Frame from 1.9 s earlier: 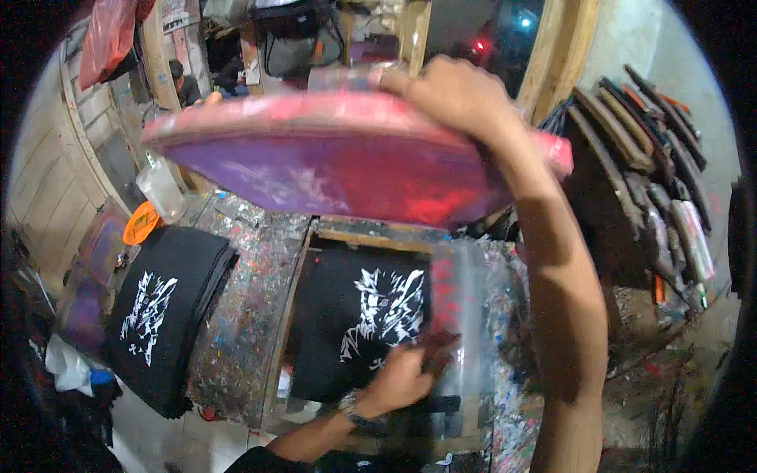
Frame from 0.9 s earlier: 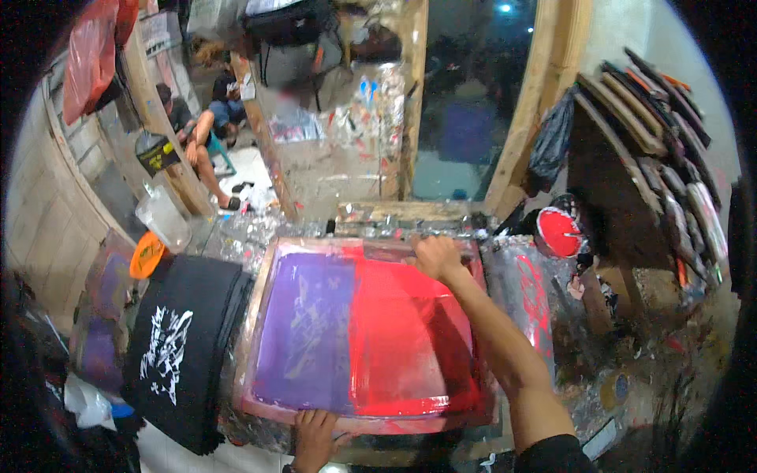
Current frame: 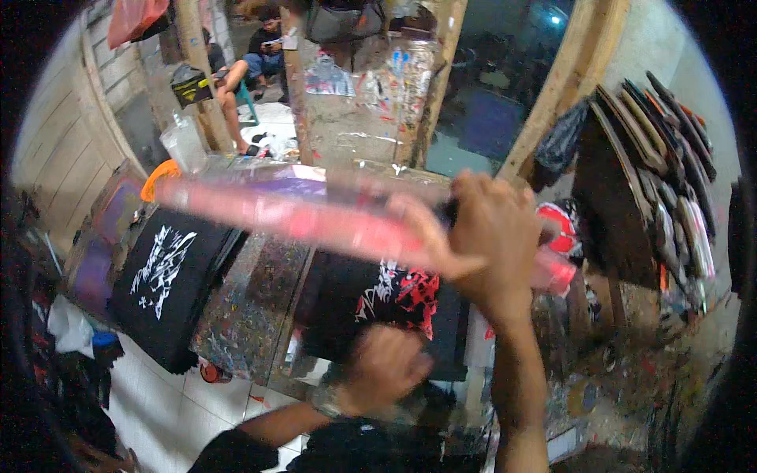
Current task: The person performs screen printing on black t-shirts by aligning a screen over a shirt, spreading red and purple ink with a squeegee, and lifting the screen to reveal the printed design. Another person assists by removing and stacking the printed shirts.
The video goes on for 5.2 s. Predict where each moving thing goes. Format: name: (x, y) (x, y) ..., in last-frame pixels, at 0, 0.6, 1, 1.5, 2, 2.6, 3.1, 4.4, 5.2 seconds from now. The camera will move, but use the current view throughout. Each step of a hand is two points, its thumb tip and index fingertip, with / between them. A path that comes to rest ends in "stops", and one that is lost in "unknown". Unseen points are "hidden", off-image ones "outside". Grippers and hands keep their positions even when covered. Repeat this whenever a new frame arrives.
purple and red printing screen: (355, 225) (370, 117) (378, 107) (385, 115) (398, 123) (402, 110) (392, 116) (392, 114) (343, 276)
wooden squeegee: (402, 195) (428, 38) (424, 40) (420, 44) (414, 47) hidden hidden (415, 33) (391, 309)
clear film with red print: (481, 337) (481, 337) (481, 337) (481, 337) (481, 337) (427, 285) (421, 289) (447, 289) (512, 282)
black printed fabric piece: (384, 307) (383, 291) (270, 305) (157, 274) (157, 274) (157, 274) hidden hidden hidden
black printed fabric piece: hidden hidden (222, 319) (222, 319) (409, 271) (399, 269) (391, 277) (383, 286) (383, 286)
left hand: (405, 380)/(401, 357) (356, 357)/(367, 346) (241, 309)/(215, 280) (249, 305)/(236, 275) (399, 365)/(397, 340) (376, 365)/(369, 333) (375, 366)/(364, 332) (452, 354)/(438, 325) (326, 373)/(310, 355)
right hand: (403, 211)/(461, 202) (453, 40)/(487, 56) (472, 37)/(499, 56) (490, 59)/(501, 58) (425, 48)/(461, 60) (430, 27)/(464, 45) (432, 28)/(424, 28) (436, 32)/(463, 39) (393, 312)/(394, 300)

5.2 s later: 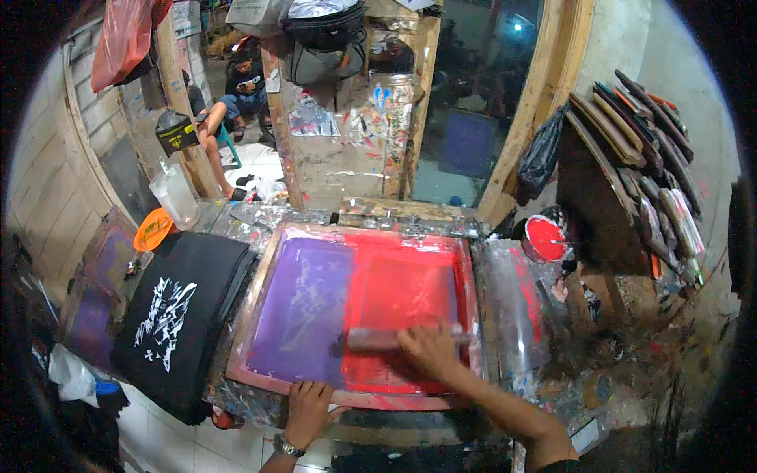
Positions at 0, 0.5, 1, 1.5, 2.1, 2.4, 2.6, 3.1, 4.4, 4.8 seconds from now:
purple and red printing screen: (351, 313) (354, 313) (360, 317) (368, 278) (368, 161) (366, 155) (362, 147) (379, 172) (399, 154) (397, 155)
wooden squeegee: (402, 339) (409, 241) (407, 381) (421, 278) (392, 77) (417, 73) (404, 71) (409, 104) hidden hidden
clear film with red print: (517, 305) (517, 305) (517, 305) (517, 305) (517, 305) (517, 305) (517, 305) (502, 310) (430, 314) (432, 313)
black printed fabric piece: (393, 318) (393, 318) (393, 318) (393, 318) (364, 335) (291, 342) (187, 330) (198, 321) hidden hidden
left hand: (346, 408)/(329, 392) (347, 414)/(331, 396) (343, 413)/(328, 395) (351, 342)/(327, 323) (301, 396)/(298, 383) (218, 361)/(194, 334) (113, 360)/(92, 339) (517, 394)/(528, 374) (394, 394)/(387, 367) (393, 394)/(383, 368)
right hand: (405, 341)/(404, 330) (404, 256)/(415, 240) (396, 382)/(415, 367) (406, 296)/(454, 277) (408, 81)/(447, 95) (435, 75)/(460, 97) (422, 76)/(437, 87) (398, 103)/(441, 111) (418, 74)/(444, 79) (414, 69)/(441, 79)

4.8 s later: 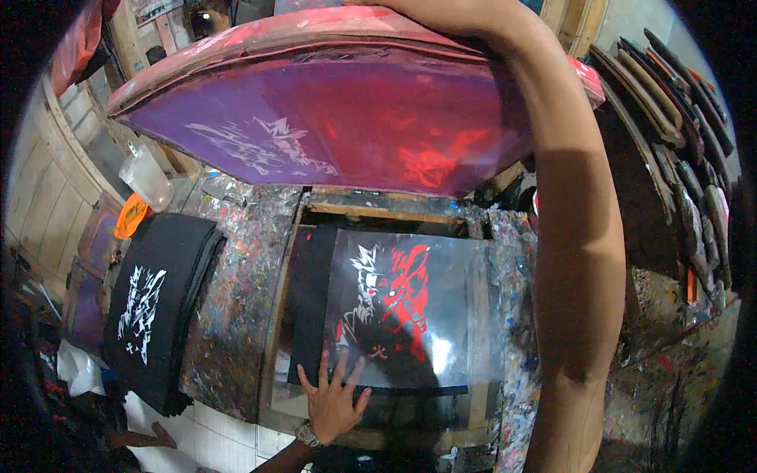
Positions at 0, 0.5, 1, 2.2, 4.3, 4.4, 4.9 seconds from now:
purple and red printing screen: (349, 112) (309, 196) (325, 298) (321, 296) hidden hidden (318, 121)
wooden squeegee: hidden (372, 142) (378, 376) (387, 380) hidden hidden hidden
black printed fabric piece: (376, 310) (371, 334) hidden hidden hidden hidden hidden
left hand: (368, 391)/(357, 361) (325, 306)/(288, 263) (312, 402)/(296, 383) (295, 382)/(272, 361) (164, 414)/(150, 398) (160, 408)/(151, 391) (176, 393)/(166, 369)
right hand: outside/(411, 8) (329, 147)/(409, 138) (388, 380)/(382, 367) (355, 382)/(401, 369) unknown

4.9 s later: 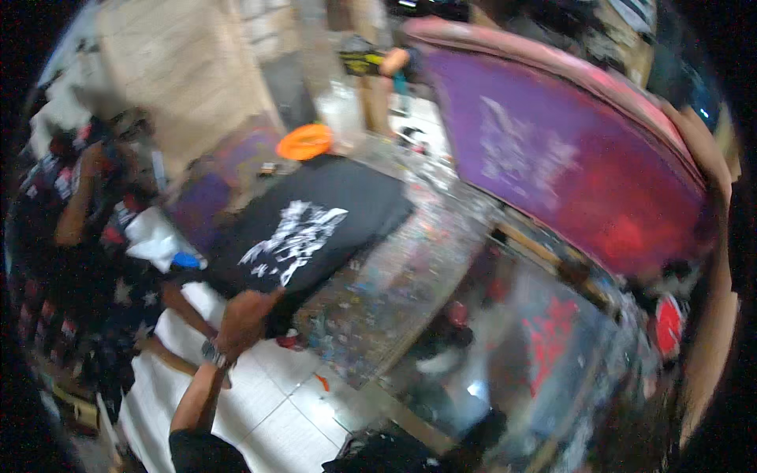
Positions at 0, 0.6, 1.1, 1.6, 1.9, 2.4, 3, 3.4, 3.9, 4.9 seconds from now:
purple and red printing screen: (562, 160) (604, 167) (616, 177) (610, 161) (610, 165) (605, 167) (600, 173) (601, 175) (597, 166) (488, 310)
wooden squeegee: hidden (642, 90) (649, 109) (638, 83) (638, 83) (638, 94) hidden hidden hidden (515, 372)
stack of black printed fabric: (302, 236) (490, 358) (513, 350) (496, 343) (512, 347) (520, 341) (519, 344) (519, 341) (523, 342) hidden
left hand: (284, 320)/(294, 295) (479, 471)/(506, 457) (516, 282)/(517, 274) (524, 243)/(505, 246) (443, 376)/(451, 370) (472, 380)/(489, 352) (458, 357)/(479, 327) (457, 357)/(479, 326) (459, 355)/(479, 334) (418, 390)/(416, 367)
right hand: (670, 100)/(662, 89) (646, 92)/(652, 106) (648, 97)/(660, 113) (646, 87)/(653, 98) (645, 85)/(651, 79) (646, 96)/(653, 105) (657, 89)/(649, 91) (652, 79)/(642, 81) (641, 75)/(637, 80) (507, 380)/(515, 368)

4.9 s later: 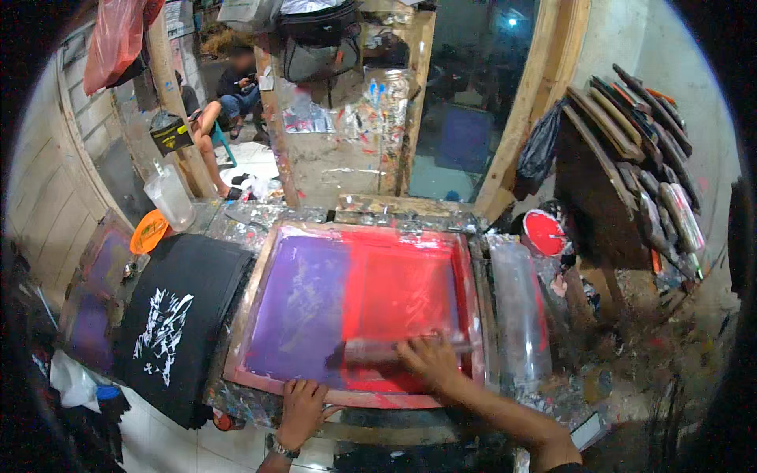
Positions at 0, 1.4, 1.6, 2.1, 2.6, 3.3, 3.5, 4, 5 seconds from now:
purple and red printing screen: (351, 313) (351, 317) (351, 317) (355, 299) (396, 196) (341, 189) (331, 182) (339, 172) (343, 172)
wooden squeegee: (405, 350) (401, 254) (406, 352) (415, 352) (425, 154) (431, 150) (411, 138) (382, 100) (382, 68)
black printed fabric piece: hidden hidden hidden hidden (386, 324) (320, 329) (233, 317) (180, 325) (180, 325)
left hand: (337, 407)/(322, 389) (334, 419)/(323, 398) (331, 417)/(320, 398) (325, 375)/(301, 353) (360, 394)/(359, 386) (226, 347)/(210, 322) (155, 326)/(141, 300) (393, 411)/(420, 399) (478, 400)/(510, 386)
right hand: (403, 359)/(401, 347) (396, 266)/(408, 246) (404, 357)/(413, 342) (396, 365)/(437, 346) (388, 158)/(448, 163) (407, 150)/(461, 158) (404, 138)/(456, 144) (419, 103)/(455, 102) (448, 89)/(415, 71)

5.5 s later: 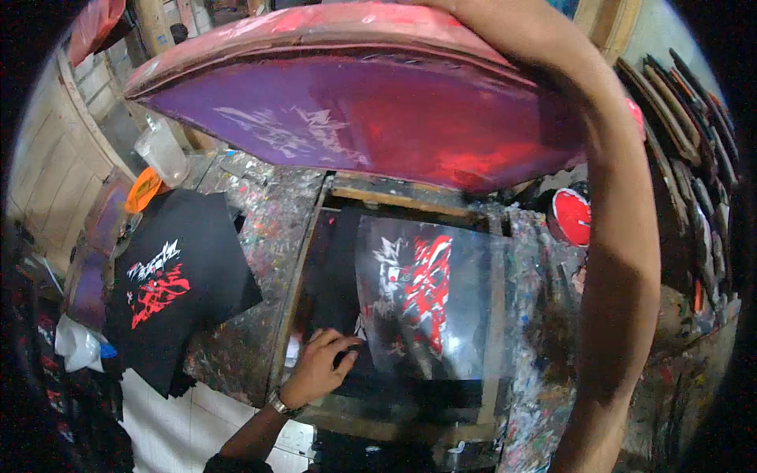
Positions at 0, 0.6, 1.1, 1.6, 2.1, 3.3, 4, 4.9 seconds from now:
purple and red printing screen: (373, 106) (387, 101) (393, 102) (388, 94) (418, 158) (349, 287) (348, 285) (330, 107)
wooden squeegee: outside outside hidden hidden hidden (410, 213) (387, 375) (394, 9)
left hand: (357, 366)/(363, 349) (362, 362)/(357, 321) (343, 344)/(345, 302) (337, 346)/(341, 303) (306, 269)/(264, 226) (322, 398)/(309, 373) (315, 391)/(295, 370) unknown
right hand: outside/(480, 22) outside/(456, 4) outside/(478, 2) outside (333, 94)/(380, 87) (398, 226)/(410, 199) (366, 390)/(392, 371) (409, 4)/(475, 32)

